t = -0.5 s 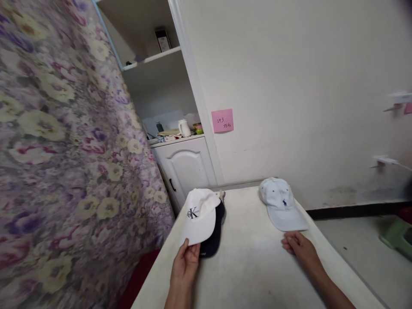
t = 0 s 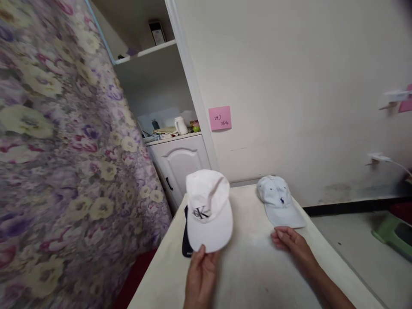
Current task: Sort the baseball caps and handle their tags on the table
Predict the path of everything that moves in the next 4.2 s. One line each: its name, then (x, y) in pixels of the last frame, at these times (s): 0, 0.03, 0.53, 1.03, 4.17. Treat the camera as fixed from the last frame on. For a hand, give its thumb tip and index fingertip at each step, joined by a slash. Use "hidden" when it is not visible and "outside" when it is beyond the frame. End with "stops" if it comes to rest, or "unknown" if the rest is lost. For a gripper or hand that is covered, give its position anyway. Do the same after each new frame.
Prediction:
white CK baseball cap: (209, 209) (215, 213) (258, 250) (258, 261) hidden
left hand: (206, 247)/(196, 233) (212, 251)/(202, 237) (243, 277)/(244, 261) (233, 256)/(243, 251) unknown
right hand: (276, 231)/(275, 232) (276, 232)/(273, 231) (275, 246)/(263, 236) (276, 251)/(264, 242) unknown

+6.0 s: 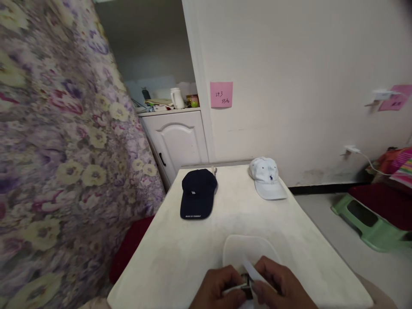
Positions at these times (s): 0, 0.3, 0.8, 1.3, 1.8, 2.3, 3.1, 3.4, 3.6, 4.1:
right hand: (250, 282)/(257, 289) (267, 264)/(265, 277) (255, 263)/(263, 283) (254, 267)/(260, 287) (249, 283)/(248, 296) (251, 287)/(249, 297) (253, 290)/(252, 301) (252, 290)/(255, 299) (252, 287)/(258, 297) (250, 291)/(256, 300)

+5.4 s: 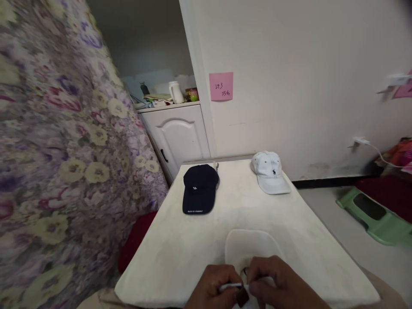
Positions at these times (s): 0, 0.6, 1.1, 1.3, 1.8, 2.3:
left hand: (245, 289)/(245, 304) (248, 293)/(249, 308) (247, 300)/(247, 307) (248, 300)/(241, 308) (247, 300)/outside (244, 297)/outside
right hand: (251, 291)/(253, 296) (253, 294)/(254, 299) (255, 295)/(258, 302) (260, 297)/(266, 301) (256, 302)/outside (255, 299)/(263, 304)

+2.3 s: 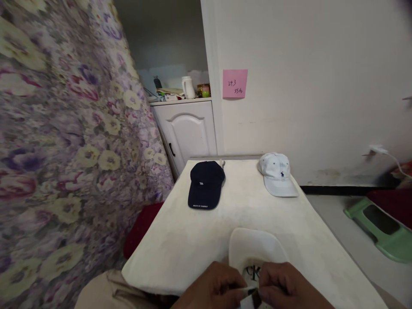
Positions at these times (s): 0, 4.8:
white CK baseball cap: (257, 266) (245, 206)
right hand: (259, 297)/(267, 303) (268, 194)/(251, 197)

